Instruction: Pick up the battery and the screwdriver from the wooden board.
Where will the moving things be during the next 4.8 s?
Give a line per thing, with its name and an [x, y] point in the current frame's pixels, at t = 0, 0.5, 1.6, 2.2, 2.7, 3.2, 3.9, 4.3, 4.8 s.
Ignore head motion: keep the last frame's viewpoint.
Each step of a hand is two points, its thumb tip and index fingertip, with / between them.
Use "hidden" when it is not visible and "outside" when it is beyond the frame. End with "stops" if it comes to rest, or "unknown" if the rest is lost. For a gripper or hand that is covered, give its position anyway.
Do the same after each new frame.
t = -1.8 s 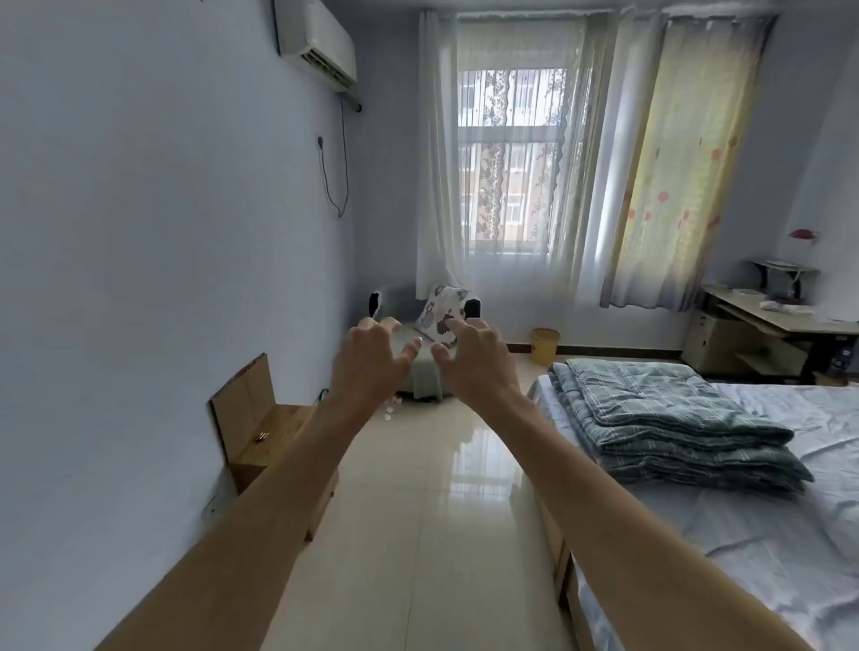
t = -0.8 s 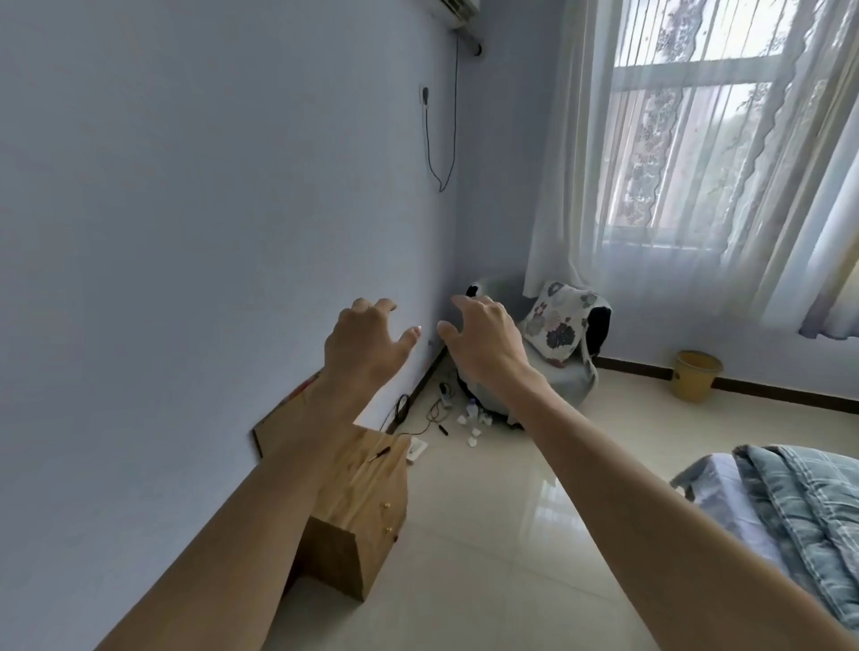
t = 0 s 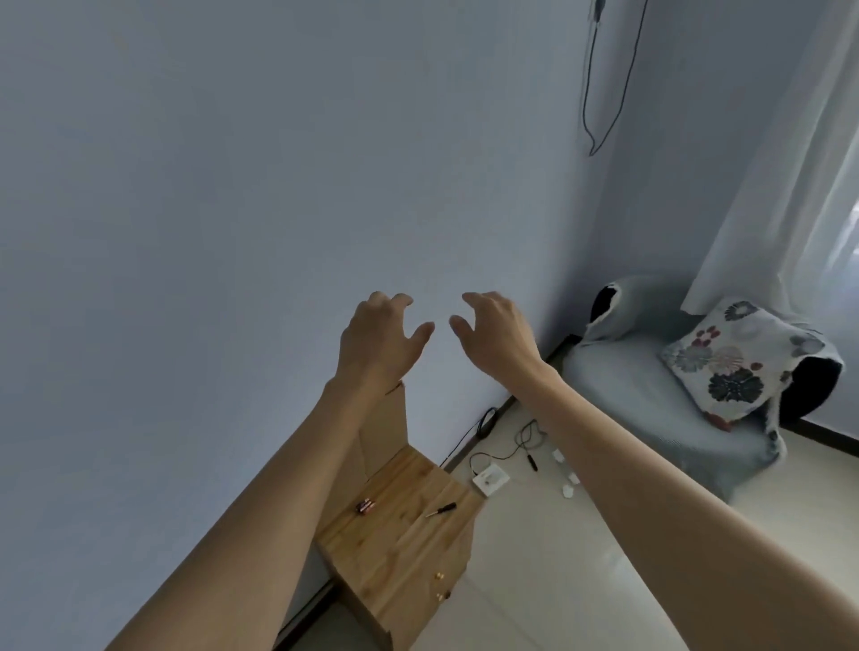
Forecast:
bunch of red and blue batteries: [365, 506] [365, 506] [365, 506] [367, 507] [369, 511] [370, 513] [368, 487] [371, 447] [416, 384]
small black-handled screwdriver: [442, 510] [442, 510] [442, 510] [441, 509] [438, 509] [434, 507] [421, 486] [415, 446] [458, 380]
left hand: [435, 323]/[410, 298] [401, 333]/[385, 319] [380, 499]/[362, 491] [379, 504]/[358, 505] [379, 508]/[361, 517] [378, 509]/[362, 520] [374, 480]/[370, 490] [377, 442]/[377, 450] [423, 378]/[426, 392]
right hand: [458, 316]/[470, 306] [424, 328]/[432, 319] [424, 492]/[425, 485] [438, 513]/[447, 506] [435, 511]/[446, 511] [433, 510]/[444, 510] [420, 490]/[430, 490] [413, 447]/[423, 452] [456, 384]/[458, 395]

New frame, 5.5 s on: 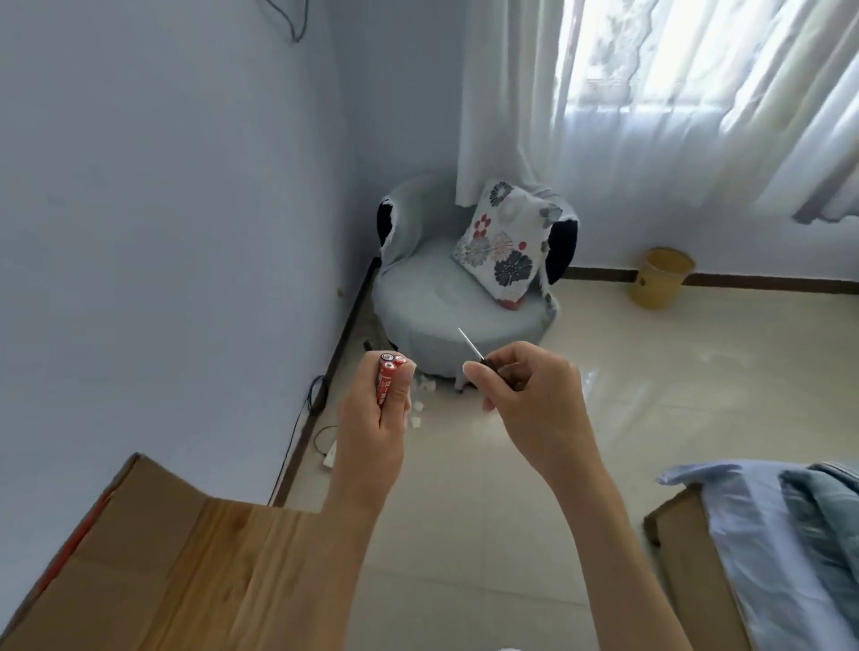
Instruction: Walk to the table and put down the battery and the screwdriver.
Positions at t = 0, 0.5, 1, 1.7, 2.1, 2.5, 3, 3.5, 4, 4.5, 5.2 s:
bunch of red and blue batteries: [388, 376] [635, 309] [703, 209] [842, 153] outside outside outside outside outside outside outside
small black-handled screwdriver: [483, 358] [734, 342] [791, 251] outside outside outside outside outside outside outside outside
left hand: [403, 360]/[409, 377] [658, 299]/[647, 323] [721, 207]/[712, 225] [856, 157]/[849, 166] outside outside outside outside outside outside outside
right hand: [470, 364]/[480, 379] [710, 338]/[719, 353] [779, 248]/[785, 257] outside outside outside outside outside outside outside outside

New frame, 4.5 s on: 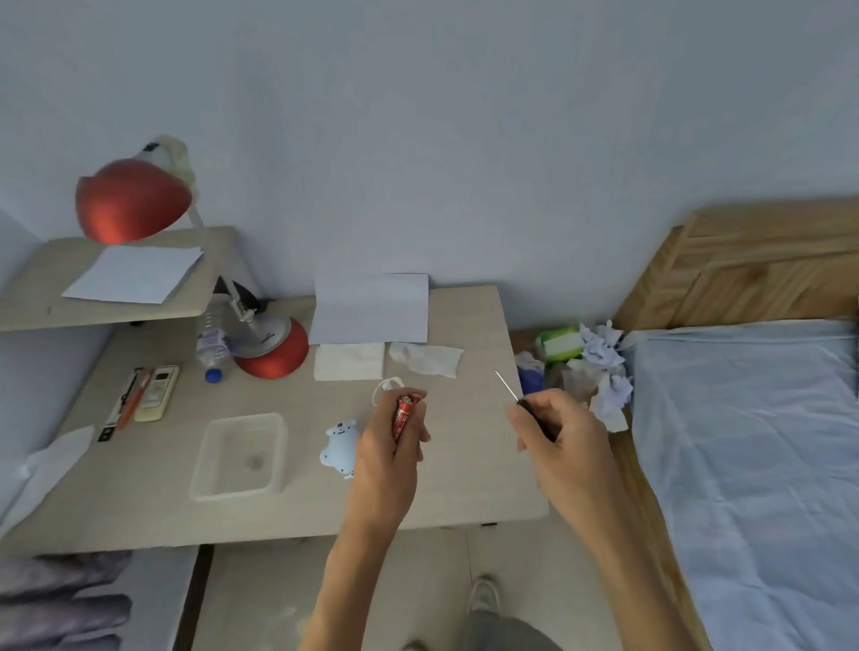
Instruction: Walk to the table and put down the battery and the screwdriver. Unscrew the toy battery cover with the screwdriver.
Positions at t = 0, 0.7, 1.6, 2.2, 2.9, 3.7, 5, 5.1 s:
bunch of red and blue batteries: [404, 415] [339, 381] [346, 403] [344, 404] [344, 405] [339, 389] stops
small black-handled screwdriver: [522, 401] [453, 383] [447, 410] [449, 422] [449, 426] [449, 426] [414, 424] [406, 424]
left hand: [416, 406]/[425, 403] [343, 379]/[348, 376] [355, 408]/[356, 393] [356, 417]/[352, 392] [349, 417]/[347, 393] [371, 451]/[344, 415] [354, 476]/[350, 436] [353, 476]/[351, 436]
right hand: [513, 408]/[515, 417] [448, 386]/[449, 389] [442, 412]/[444, 414] [446, 423]/[449, 426] [447, 427]/[451, 432] [448, 428]/[452, 435] [412, 429]/[416, 428] [405, 429]/[409, 427]

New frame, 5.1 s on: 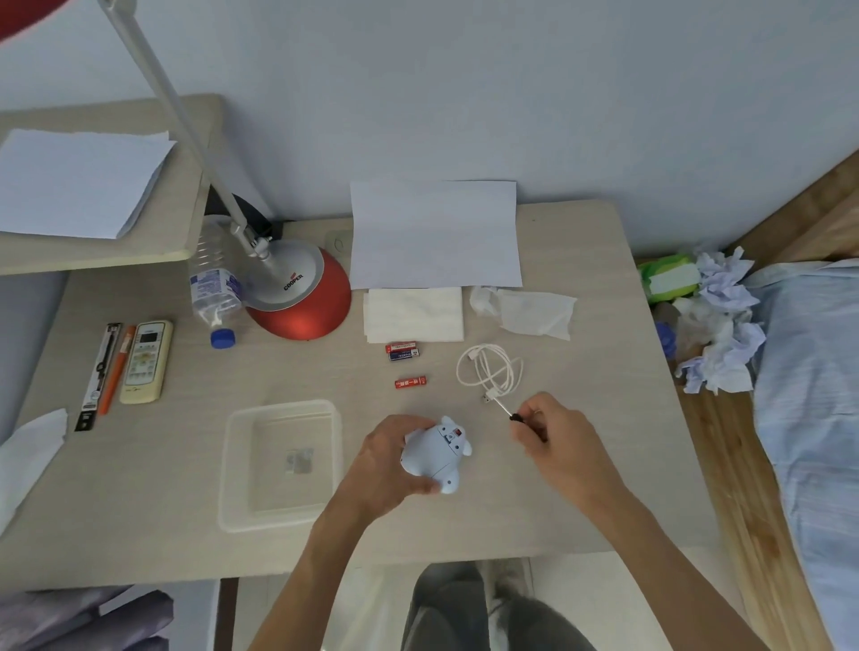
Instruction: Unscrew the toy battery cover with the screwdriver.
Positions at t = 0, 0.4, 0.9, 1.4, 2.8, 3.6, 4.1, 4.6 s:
small black-handled screwdriver: [515, 417] [497, 428] [493, 428] [485, 427] [493, 424] stops
right hand: [515, 424]/[521, 423] [492, 430]/[492, 430] [490, 428]/[489, 432] [478, 417]/[495, 431] [477, 422]/[500, 435] [477, 417]/[519, 445] [476, 432]/[485, 426] [488, 433]/[481, 429]

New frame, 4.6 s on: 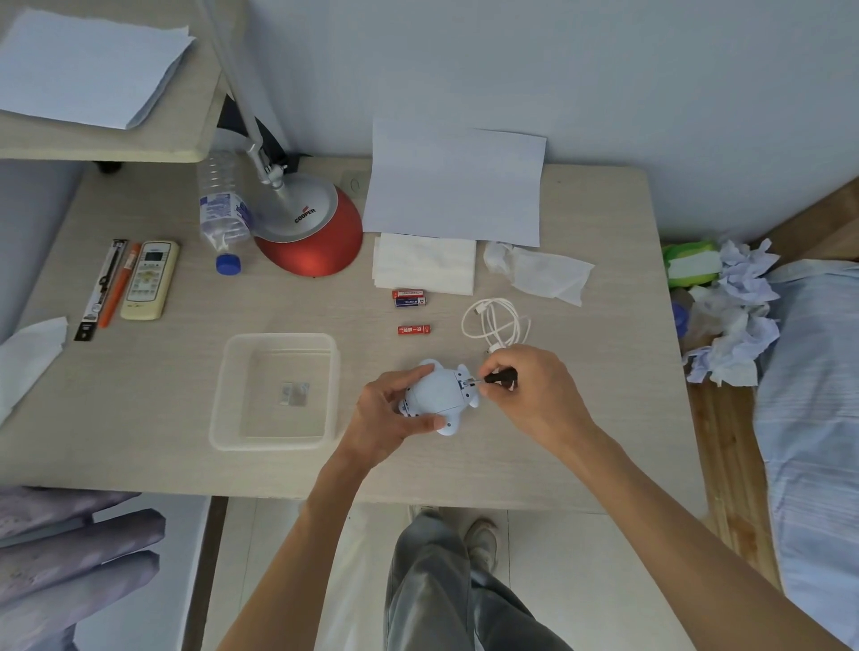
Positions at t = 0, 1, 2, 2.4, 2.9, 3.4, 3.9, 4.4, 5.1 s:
small black-handled screwdriver: [494, 377] [532, 377] [547, 390] [553, 395] stops
pale blue battery cover: hidden hidden hidden hidden [420, 378] [437, 375] [436, 378] [434, 380] [429, 390]
left hand: [444, 422]/[430, 368] [443, 421]/[429, 369] [442, 425]/[427, 372] [445, 425]/[431, 371] [453, 403]/[435, 368] [460, 394]/[437, 369] [454, 396]/[438, 370] [456, 397]/[441, 371] [444, 421]/[437, 370]
right hand: [487, 386]/[481, 380] [532, 375]/[534, 381] [490, 401]/[489, 385] [445, 426]/[440, 382] [446, 426]/[437, 376] [446, 426]/[435, 381] [447, 424]/[435, 380] [446, 427]/[438, 382] [442, 429]/[440, 391]

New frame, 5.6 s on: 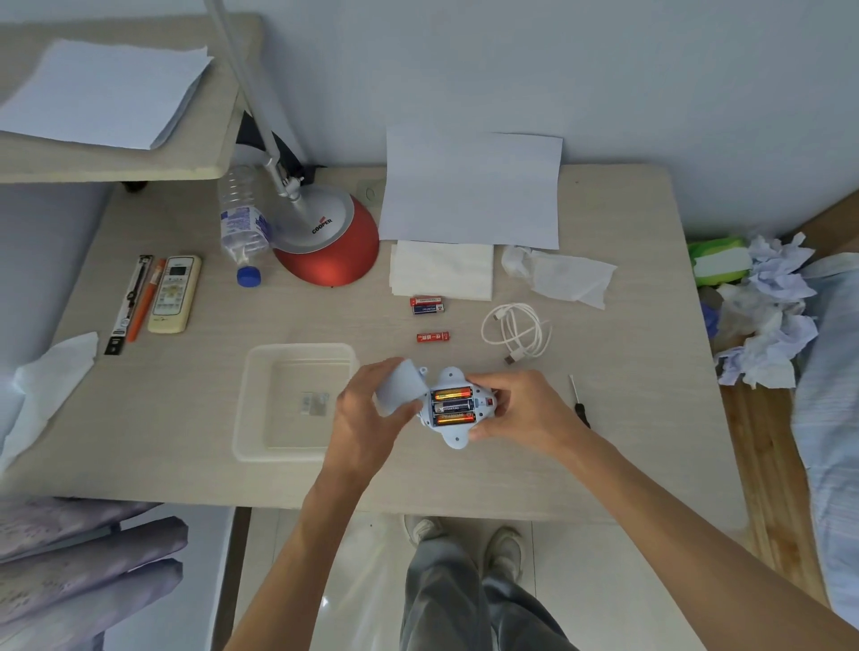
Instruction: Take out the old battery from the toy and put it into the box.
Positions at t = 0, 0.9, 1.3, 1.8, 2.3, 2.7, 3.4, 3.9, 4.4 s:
pale blue battery cover: [400, 387] [369, 418] [349, 408] stops
orange and black battery: [452, 393] [460, 395] [462, 395] [460, 396] [458, 397] [458, 397] [460, 397] [348, 366] [277, 389]
clear plastic box: [295, 401] [249, 395] stops
left hand: [419, 401]/[399, 360] [385, 437]/[378, 382] [438, 434]/[453, 378] [445, 432]/[477, 385] [448, 437]/[482, 384] [464, 412]/[472, 383] [465, 405]/[470, 388] [346, 374]/[347, 360] [282, 398]/[286, 387]

